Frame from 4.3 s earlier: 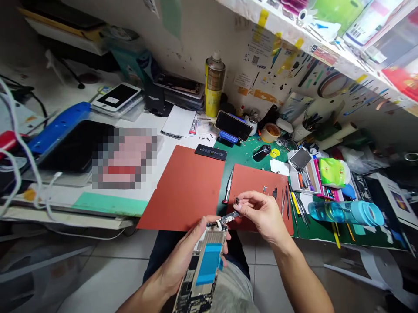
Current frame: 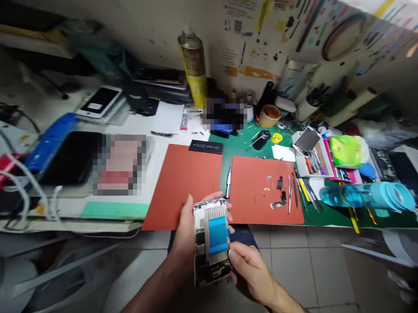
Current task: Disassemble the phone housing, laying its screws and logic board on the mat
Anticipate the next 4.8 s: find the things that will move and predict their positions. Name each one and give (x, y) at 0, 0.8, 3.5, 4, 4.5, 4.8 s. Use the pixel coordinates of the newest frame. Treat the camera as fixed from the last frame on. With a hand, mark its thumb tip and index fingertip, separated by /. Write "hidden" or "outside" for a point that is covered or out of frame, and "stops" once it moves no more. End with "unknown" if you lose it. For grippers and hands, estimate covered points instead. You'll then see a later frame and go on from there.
open phone housing with blue tape: (212, 242) (231, 213) hidden hidden (201, 219) (207, 223)
left hand: (196, 194)/(219, 194) (216, 222)/(223, 215) unknown
right hand: (229, 251)/(225, 273) (237, 232)/(225, 239) unknown

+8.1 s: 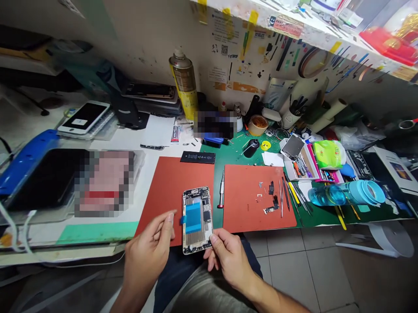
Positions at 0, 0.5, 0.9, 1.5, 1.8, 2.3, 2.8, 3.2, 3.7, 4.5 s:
silver precision screwdriver with red cap: (221, 189) (221, 189) (216, 187) (249, 213) (247, 213) (229, 197) (213, 187) (213, 187) (209, 186) (207, 187)
left hand: (172, 219)/(173, 213) (182, 229)/(179, 223) (187, 254)/(190, 250) (180, 259)/(191, 255) (190, 258)/(199, 252) (179, 214)/(186, 207) (178, 201)/(188, 191) (180, 201)/(189, 193) stops
right hand: (210, 232)/(204, 247) (221, 209)/(222, 211) (221, 199)/(222, 205) (261, 221)/(264, 213) (243, 213)/(246, 206) (229, 201)/(234, 186) (215, 190)/(216, 177) (214, 190)/(214, 178) (207, 185)/(206, 184) (207, 188)/(207, 188)

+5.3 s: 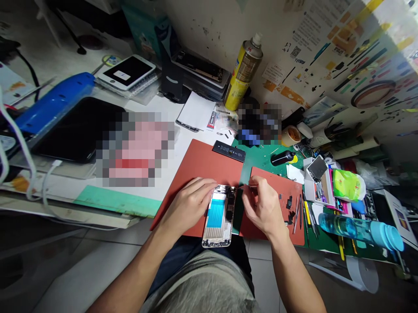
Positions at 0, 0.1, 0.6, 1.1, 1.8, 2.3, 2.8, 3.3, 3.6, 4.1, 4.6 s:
silver precision screwdriver with red cap: (249, 188) (249, 188) (250, 187) (258, 191) (270, 200) (282, 249) (291, 247) (296, 252) (290, 249) (266, 202) (253, 194)
left hand: (212, 190)/(222, 187) (212, 190)/(221, 187) (213, 189)/(221, 187) (213, 190)/(222, 186) (245, 198)/(247, 202) (281, 186)/(278, 189) (282, 185)/(276, 185) (284, 182)/(279, 185) (268, 179)/(262, 180) (216, 189)/(215, 189) (214, 188)/(216, 191)
right hand: (247, 189)/(246, 186) (247, 188)/(247, 185) (246, 190)/(248, 187) (255, 189)/(260, 184) (277, 197)/(281, 197) (286, 246)/(289, 246) (296, 242)/(296, 245) (301, 247)/(302, 249) (295, 246)/(298, 246) (265, 202)/(269, 200) (253, 194)/(255, 192)

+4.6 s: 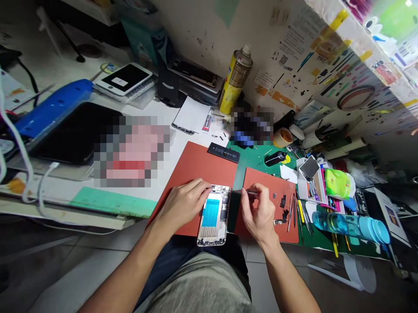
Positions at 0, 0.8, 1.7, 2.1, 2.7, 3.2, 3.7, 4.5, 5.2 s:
silver precision screwdriver with red cap: (246, 192) (244, 192) (238, 191) (239, 189) (239, 189) (240, 189) (239, 188) (254, 191) (266, 203)
left hand: (209, 189)/(211, 191) (209, 189)/(211, 191) (209, 189)/(211, 192) (209, 188)/(211, 192) (209, 188)/(211, 191) (210, 188)/(211, 191) (210, 189)/(211, 191) (213, 191)/(217, 189) (240, 202)/(242, 205)
right hand: (246, 192)/(248, 190) (244, 192)/(245, 190) (237, 191)/(239, 193) (237, 188)/(238, 191) (237, 190)/(238, 190) (237, 190)/(238, 189) (237, 190)/(239, 190) (258, 186)/(266, 188) (271, 197)/(276, 200)

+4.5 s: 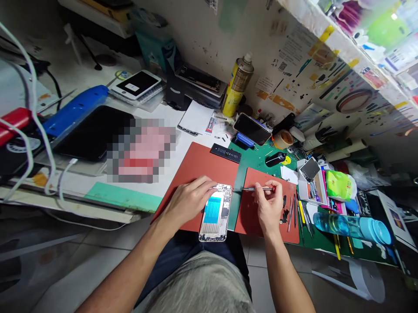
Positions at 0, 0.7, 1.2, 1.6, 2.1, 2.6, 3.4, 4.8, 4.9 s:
silver precision screwdriver with red cap: (255, 190) (266, 201) (299, 221) (309, 244) (309, 246) (313, 247) (272, 218) (239, 185) (239, 186)
left hand: (215, 189)/(219, 187) (241, 199)/(243, 202) (265, 189)/(261, 193) (282, 186)/(275, 186) (280, 188)/(274, 184) (279, 188)/(272, 186) (210, 191)/(212, 188) stops
right hand: (258, 184)/(266, 187) (271, 195)/(276, 198) (304, 217)/(306, 222) (315, 242)/(316, 246) (313, 243)/(314, 246) (319, 244)/(318, 248) (269, 219)/(271, 213) (236, 185)/(236, 184) (235, 185)/(234, 185)

